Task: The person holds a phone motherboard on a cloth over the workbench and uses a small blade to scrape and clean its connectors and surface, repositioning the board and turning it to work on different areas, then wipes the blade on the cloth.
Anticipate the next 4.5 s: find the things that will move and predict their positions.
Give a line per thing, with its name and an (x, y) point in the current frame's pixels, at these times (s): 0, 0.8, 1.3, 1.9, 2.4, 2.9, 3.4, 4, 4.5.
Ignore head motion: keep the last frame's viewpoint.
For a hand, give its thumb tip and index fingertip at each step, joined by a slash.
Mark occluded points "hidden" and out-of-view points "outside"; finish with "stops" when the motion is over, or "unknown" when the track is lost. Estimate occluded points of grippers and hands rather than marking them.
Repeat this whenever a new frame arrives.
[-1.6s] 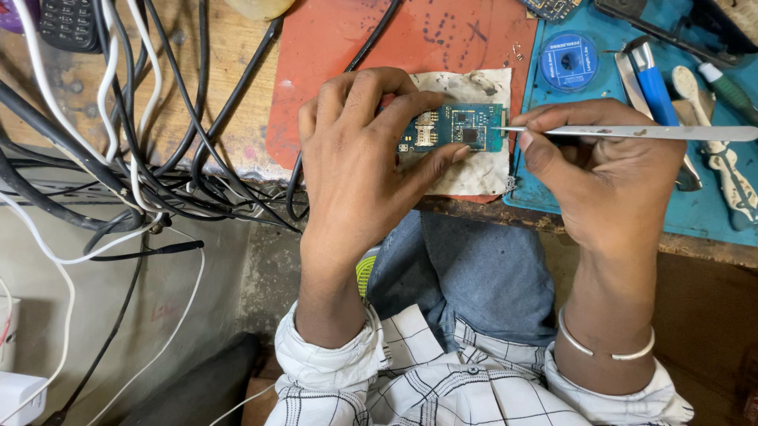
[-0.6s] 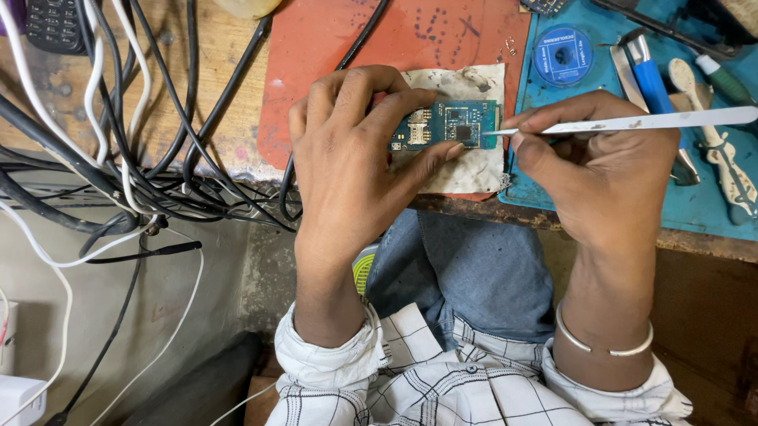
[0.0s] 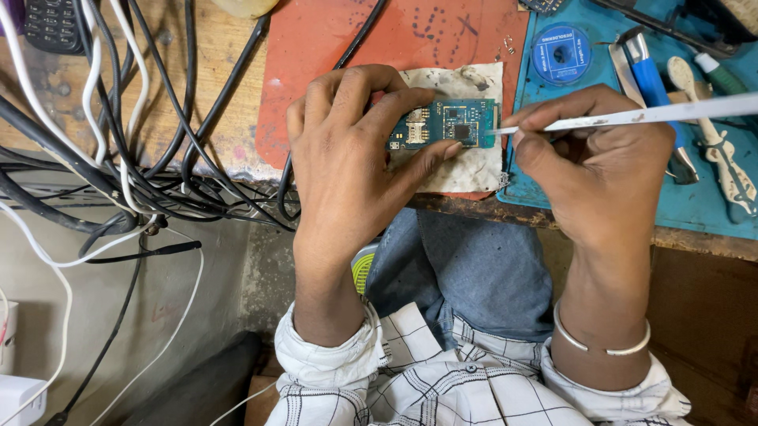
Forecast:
blue-green phone motherboard: (436, 123) (435, 123) (435, 123) (437, 125) (436, 123) (437, 124) (439, 123) (466, 109) (444, 118)
stained white cloth: (456, 127) (456, 127) (456, 127) (456, 127) (456, 127) (456, 124) (457, 126) (462, 97) (448, 101)
slim metal tweezer-like blade tool: (628, 117) (623, 115) (623, 115) (630, 162) (636, 205) (588, 191) (559, 210) (554, 209) (501, 229)
left hand: (458, 152)/(426, 94) (455, 153)/(425, 95) (455, 153)/(425, 95) (455, 149)/(427, 94) (455, 151)/(425, 94) (450, 150)/(425, 95) (460, 163)/(430, 119) (461, 128)/(452, 109) (450, 183)/(472, 136)
right hand: (519, 131)/(529, 125) (527, 128)/(537, 118) (514, 129)/(527, 120) (567, 138)/(573, 122) (536, 191)/(557, 173) (513, 164)/(526, 147) (499, 168)/(514, 156) (499, 169)/(514, 157) (485, 219)/(489, 183)

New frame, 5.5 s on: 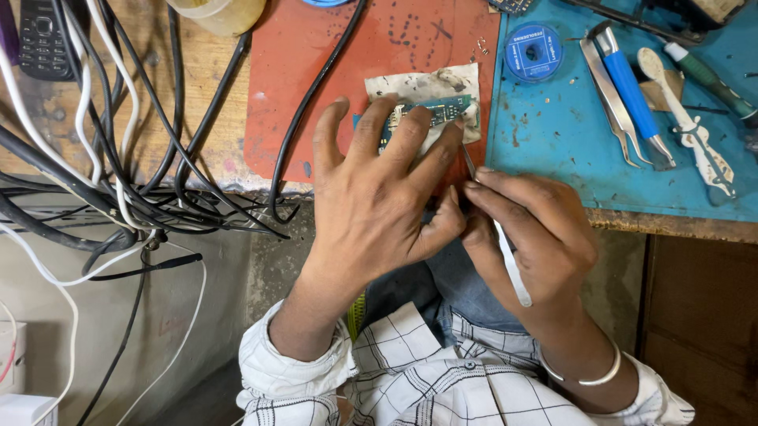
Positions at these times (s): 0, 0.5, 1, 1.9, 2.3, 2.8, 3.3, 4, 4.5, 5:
blue-green phone motherboard: (426, 120) (415, 118) (415, 116) (414, 117) (414, 119) (414, 120) (413, 120) (414, 123) (419, 121) (413, 129)
stained white cloth: (426, 99) (427, 96) (425, 96) (422, 100) (423, 100) (423, 100) (422, 99) (422, 100) (422, 100) (423, 125)
slim metal tweezer-like blade tool: (496, 227) (533, 230) (541, 226) (548, 226) (549, 226) (549, 225) (550, 225) (550, 223) (538, 227) (524, 239)
left hand: (451, 189)/(455, 119) (485, 197)/(454, 103) (479, 191)/(452, 107) (480, 194)/(452, 104) (466, 211)/(447, 128) (467, 210)/(450, 125) (465, 208)/(450, 131) (457, 227)/(442, 158) (418, 167)/(407, 131) (406, 181)/(394, 173)
right hand: (470, 209)/(476, 183) (505, 204)/(515, 184) (513, 203)/(523, 183) (519, 197)/(526, 183) (523, 196)/(526, 184) (522, 200)/(529, 185) (523, 202)/(530, 184) (521, 197)/(528, 183) (508, 208)/(518, 189) (478, 216)/(496, 196)

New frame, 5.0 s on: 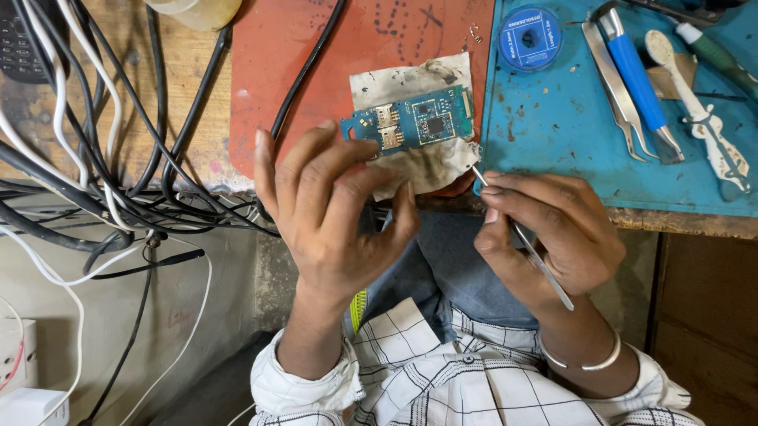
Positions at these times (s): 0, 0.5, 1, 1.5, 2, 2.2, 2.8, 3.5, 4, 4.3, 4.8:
slim metal tweezer-like blade tool: (522, 237) (497, 223) (496, 221) (486, 223) (491, 216) (499, 215) (497, 225) (519, 241) (528, 227) (506, 228) (504, 234)
left hand: (401, 177)/(388, 169) (416, 147)/(382, 98) (418, 151)/(384, 116) (417, 152)/(384, 109) (416, 151)/(384, 108) (415, 149)/(385, 106) (418, 156)/(383, 94) (411, 154)/(391, 106) stops
right hand: (475, 213)/(494, 192) (455, 208)/(474, 183) (463, 205)/(476, 183) (458, 205)/(464, 184) (466, 205)/(473, 184) (480, 197)/(485, 176) (471, 205)/(480, 192) (474, 218)/(494, 206) (494, 197)/(502, 185) (470, 210)/(486, 199) (466, 212)/(481, 201)

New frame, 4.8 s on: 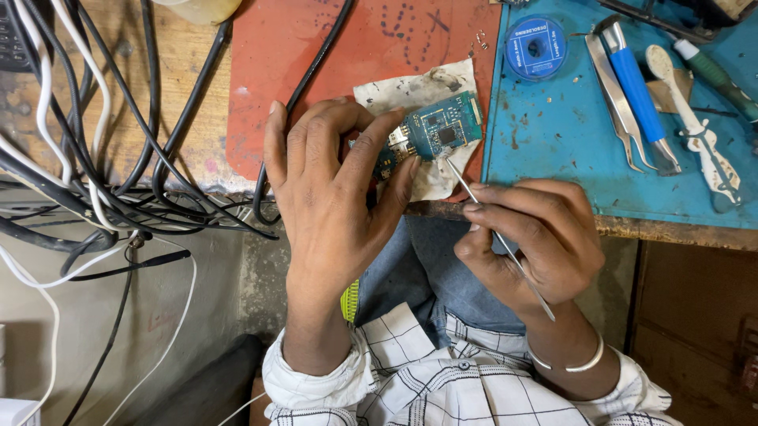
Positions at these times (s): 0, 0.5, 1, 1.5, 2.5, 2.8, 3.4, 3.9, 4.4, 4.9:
slim metal tweezer-like blade tool: (501, 240) (556, 245) (526, 218) (506, 245) (449, 239) (443, 252) (445, 247) (438, 242) (451, 242) (459, 242)
left hand: (411, 161)/(394, 113) (416, 162)/(390, 106) (431, 203)/(409, 186) (406, 204)/(371, 188) (369, 160)/(326, 120) (374, 161)/(314, 112) (369, 163)/(335, 114) (366, 163)/(336, 110) (368, 161)/(340, 109) (369, 160)/(342, 110)
right hand: (464, 217)/(479, 206) (633, 262)/(539, 185) (498, 193)/(507, 174) (465, 224)/(473, 210) (433, 223)/(420, 205) (427, 234)/(412, 214) (421, 230)/(418, 208) (420, 228)/(415, 209) (426, 230)/(424, 208) (426, 231)/(427, 209)

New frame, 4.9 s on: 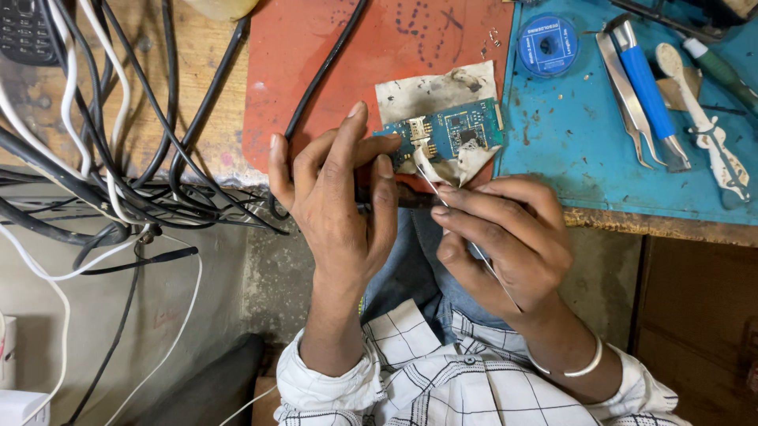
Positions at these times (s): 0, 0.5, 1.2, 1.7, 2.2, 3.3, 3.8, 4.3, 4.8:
blue-green phone motherboard: (438, 134) (436, 132) (440, 132) (438, 133) (438, 137) (437, 138) (452, 129) (414, 135) (461, 138)
slim metal tweezer-like blade tool: (468, 238) (470, 245) (498, 245) (484, 221) (489, 242) (486, 245) (498, 237) (509, 222) (521, 227)
left hand: (379, 157)/(355, 107) (416, 173)/(418, 139) (421, 212)/(387, 220) (421, 198)/(416, 183) (419, 198)/(405, 179) (418, 196)/(406, 181) (435, 190)/(423, 168) (404, 183)/(366, 144) (445, 187)/(412, 140)
right hand: (435, 228)/(437, 205) (435, 230)/(436, 205) (459, 219)/(465, 209) (446, 197)/(454, 164) (449, 208)/(458, 200) (447, 209)/(458, 201) (466, 191)/(475, 191) (474, 186)/(490, 167) (476, 185)/(493, 169)

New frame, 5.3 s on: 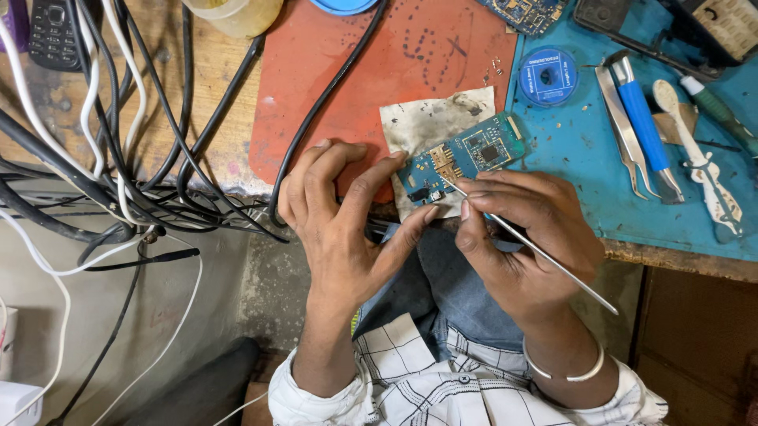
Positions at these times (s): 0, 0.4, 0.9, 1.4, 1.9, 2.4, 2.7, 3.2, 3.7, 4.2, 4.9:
slim metal tweezer-like blade tool: (528, 243) (523, 238) (487, 219) (482, 224) (480, 223) (479, 223) (485, 220) (490, 215) (487, 210) (468, 180) (474, 163)
left hand: (438, 214)/(395, 159) (420, 226)/(402, 204) (420, 197)/(404, 183) (416, 185)/(415, 135) (412, 181)/(401, 127) (391, 185)/(373, 137) (417, 175)/(382, 130) (375, 170)/(359, 127) (403, 127)/(385, 106) (398, 114)/(381, 113) (380, 109)/(366, 102)
right hand: (462, 199)/(483, 190) (476, 196)/(487, 187) (463, 188)/(458, 171) (457, 193)/(453, 179) (452, 194)/(448, 174) (451, 190)/(448, 176) (458, 189)/(454, 172) (463, 183)/(457, 165) (462, 183)/(461, 155) (456, 173)/(448, 114) (443, 178)/(468, 115)

